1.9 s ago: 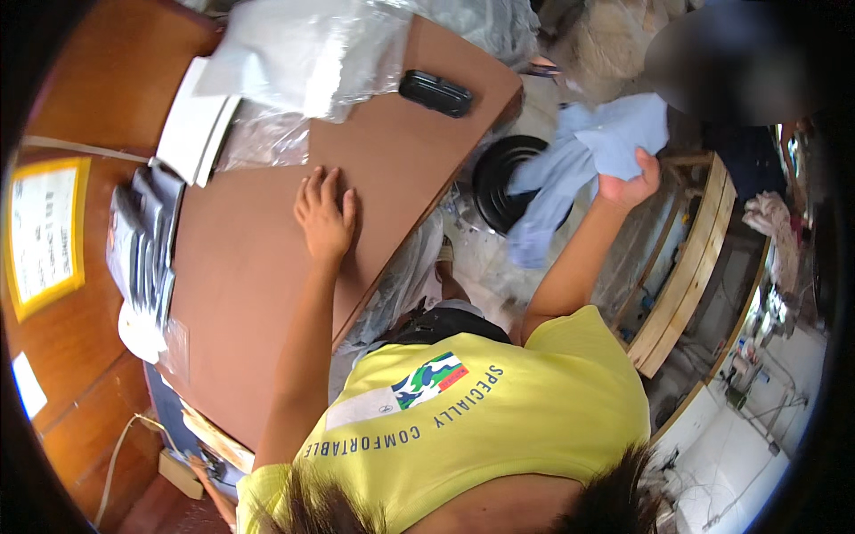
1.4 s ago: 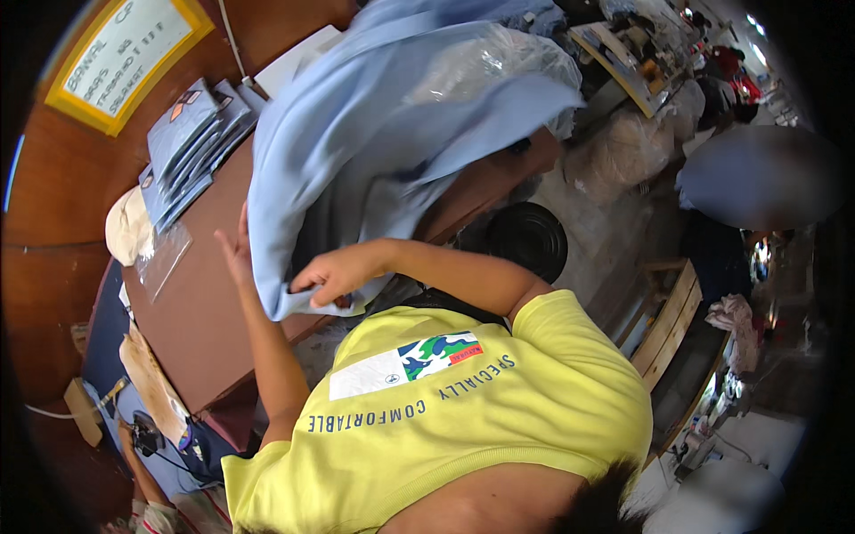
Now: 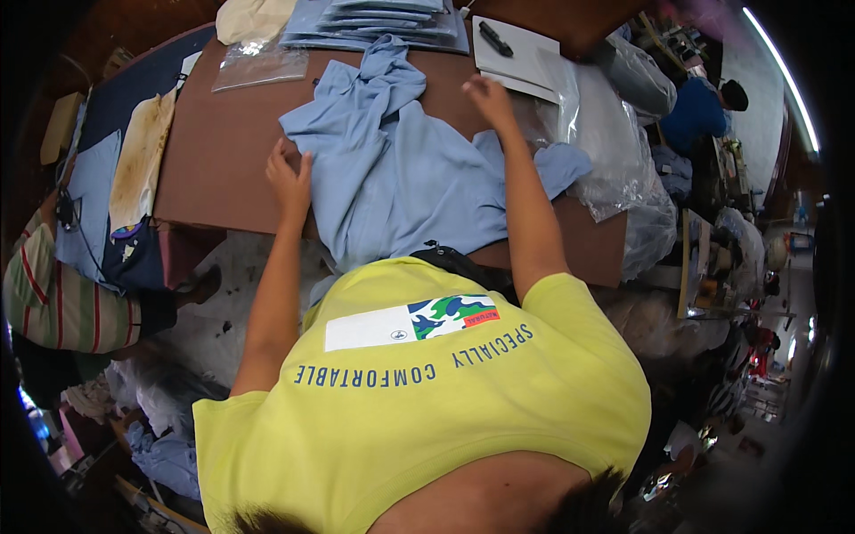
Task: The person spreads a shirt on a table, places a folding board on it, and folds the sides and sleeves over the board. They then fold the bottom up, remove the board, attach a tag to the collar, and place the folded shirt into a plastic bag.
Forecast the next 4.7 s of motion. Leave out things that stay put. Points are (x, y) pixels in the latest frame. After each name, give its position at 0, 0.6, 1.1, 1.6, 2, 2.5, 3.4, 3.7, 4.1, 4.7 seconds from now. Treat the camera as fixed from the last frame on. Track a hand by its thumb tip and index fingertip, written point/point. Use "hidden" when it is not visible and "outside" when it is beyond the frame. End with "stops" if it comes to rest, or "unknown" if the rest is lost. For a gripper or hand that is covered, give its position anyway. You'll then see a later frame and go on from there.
light blue long-sleeved shirt: (407, 174) (392, 181) (388, 188) (383, 201) (397, 184) (386, 114) (400, 174) (407, 187) (427, 189) (404, 175)
left hand: (314, 154)/(293, 141) (249, 170)/(237, 168) (239, 178)/(240, 171) (303, 201)/(305, 169) (200, 170)/(220, 146) unknown
right hand: (463, 91)/(477, 81) (515, 181)/(524, 172) (495, 179)/(497, 176) (377, 153)/(387, 139) (613, 156)/(618, 148) (766, 135)/(762, 96) (515, 202)/(528, 189) (532, 220)/(550, 207) (517, 186)/(546, 181) (564, 180)/(567, 170)

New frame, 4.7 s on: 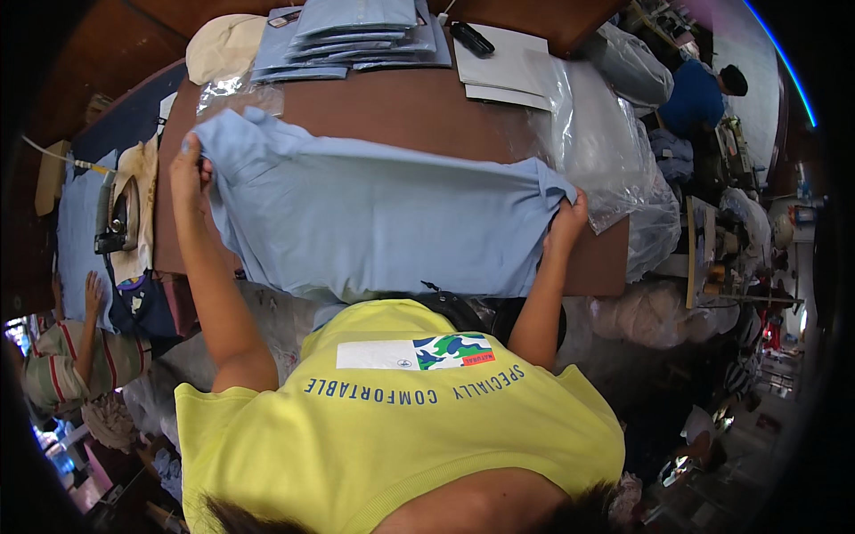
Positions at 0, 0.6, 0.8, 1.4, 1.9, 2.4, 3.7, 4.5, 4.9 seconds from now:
light blue long-sleeved shirt: (394, 216) (398, 171) (392, 188) (394, 182) (391, 187) (393, 187) (387, 186) (385, 191) (379, 184)
left hand: (192, 135)/(207, 146) (299, 124)/(286, 99) (268, 220)/(251, 201) (252, 135)/(236, 124) (233, 116)/(221, 118) (246, 53)/(253, 43) (245, 150)/(231, 138) (205, 228)/(203, 239) (213, 263)/(207, 270)
right hand: (562, 196)/(564, 185) (504, 143)/(525, 122) (513, 213)/(529, 195) (525, 219)/(535, 202) (526, 221)/(535, 202) (529, 229)/(539, 211) (497, 145)/(510, 128) (540, 207)/(550, 197) (511, 80)/(511, 73)

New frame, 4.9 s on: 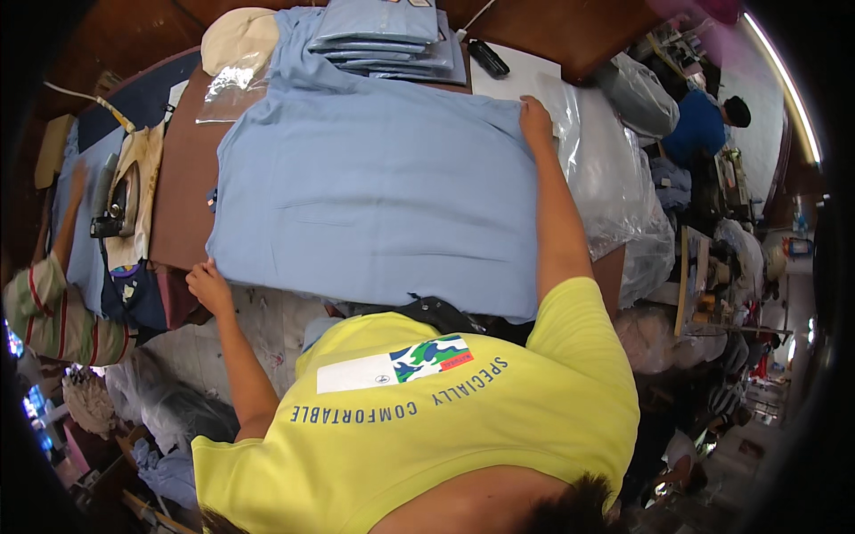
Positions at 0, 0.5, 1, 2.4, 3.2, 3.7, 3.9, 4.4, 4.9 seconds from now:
light blue long-sleeved shirt: (381, 194) (374, 192) (365, 195) (375, 210) stops
cardboard folding board: (517, 73) (517, 73) (517, 73) (509, 75) (360, 138) (273, 205) stops
small black plastic case: (488, 57) (488, 57) (494, 58) (230, 96) stops
left hand: (210, 259)/(203, 266) (209, 258)/(204, 265) (212, 250)/(199, 248) (259, 210)/(248, 189) (227, 242)/(225, 235) (274, 216)/(261, 199) (297, 207)/(280, 185) (311, 197)/(295, 175) (308, 201)/(291, 179)
right hand: (521, 103)/(522, 96) (482, 86)/(499, 72) (493, 79)/(497, 76) (479, 80)/(478, 82) (464, 172)/(478, 157) (339, 238)/(345, 211) (340, 239)/(347, 212) (338, 239)/(344, 211) (336, 244)/(338, 212)

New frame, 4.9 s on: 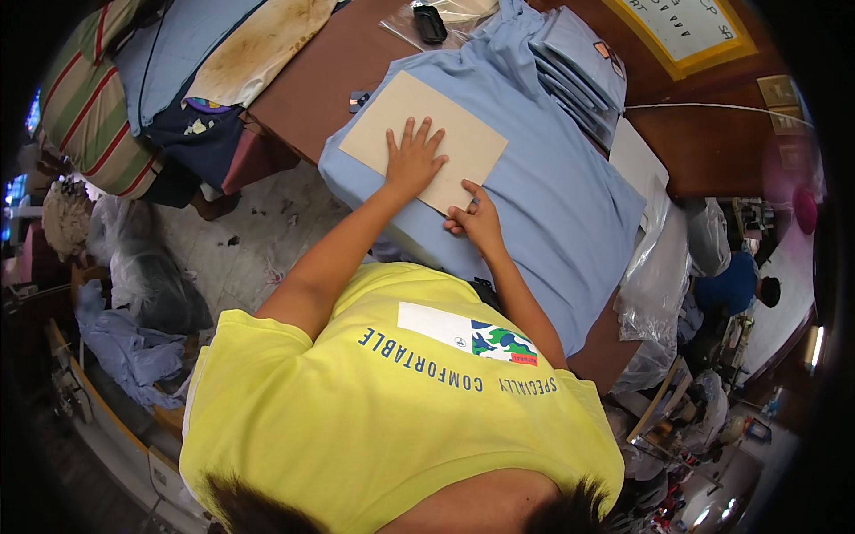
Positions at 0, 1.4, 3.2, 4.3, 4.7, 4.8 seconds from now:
light blue long-sleeved shirt: (510, 203) (504, 216) (490, 221) (474, 225) stops
cardboard folding board: (423, 143) (403, 141) (392, 155) stops
left hand: (445, 159)/(441, 131) (441, 160)/(448, 131) (373, 123)/(401, 104) (482, 120)/(513, 101) (472, 134)/(492, 129) (467, 133)/(489, 126)
right hand: (451, 210)/(463, 184) (459, 170)/(458, 160) (452, 167)/(463, 153) (313, 395)/(297, 353) (332, 409)/(320, 376) (336, 380)/(333, 348)

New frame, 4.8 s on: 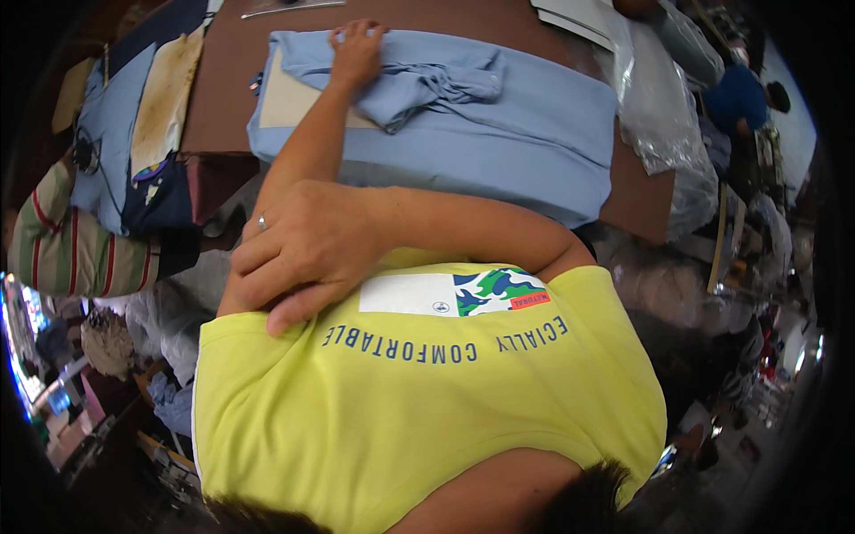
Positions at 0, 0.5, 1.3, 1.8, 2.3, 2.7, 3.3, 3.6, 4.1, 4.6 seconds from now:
light blue long-sleeved shirt: (434, 120) (439, 126) (437, 135) (440, 101) (430, 103) (442, 102) (416, 105) (410, 90) (411, 83) (425, 91)
left hand: (367, 49)/(382, 30) (258, 193)/(245, 186) (278, 166)/(286, 156) (316, 43)/(322, 46) (423, 93)/(419, 64) (345, 51)/(335, 37) (311, 42)/(300, 40) (264, 89)/(257, 93) (312, 104)/(324, 115) (300, 63)/(326, 67)
right hand: (284, 325)/(272, 294) (562, 233)/(566, 238) (614, 208)/(609, 201) (603, 116)/(596, 114) (447, 85)/(451, 59) (572, 89)/(575, 75) (604, 92)/(608, 83) (395, 102)/(393, 100) (359, 91)/(346, 97) (507, 75)/(514, 65)

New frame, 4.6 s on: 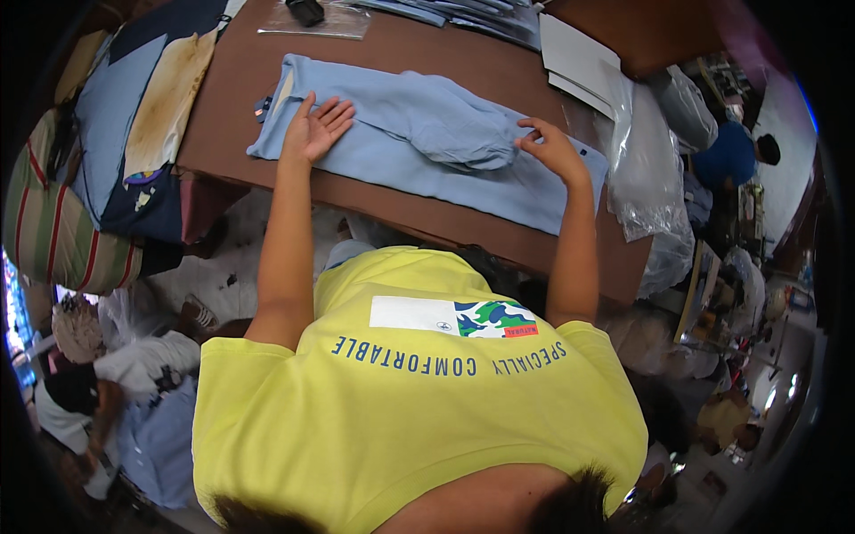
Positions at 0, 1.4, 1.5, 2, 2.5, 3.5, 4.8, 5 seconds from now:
light blue long-sleeved shirt: (427, 140) (449, 151) (447, 149) (457, 148) (468, 157) (442, 147) stops
left hand: (311, 94)/(336, 101) (347, 126)/(355, 120) (341, 136)/(348, 130) (413, 135)/(414, 105) (457, 158)/(461, 123) (501, 172)/(515, 155) (521, 169)/(535, 155) (521, 170)/(536, 156)
right hand: (511, 144)/(519, 131) (482, 180)/(478, 175) (480, 190)/(476, 184) (472, 176)/(480, 151) (567, 205)/(594, 207) (508, 210)/(523, 183) (545, 197)/(549, 198) (545, 203)/(549, 203)

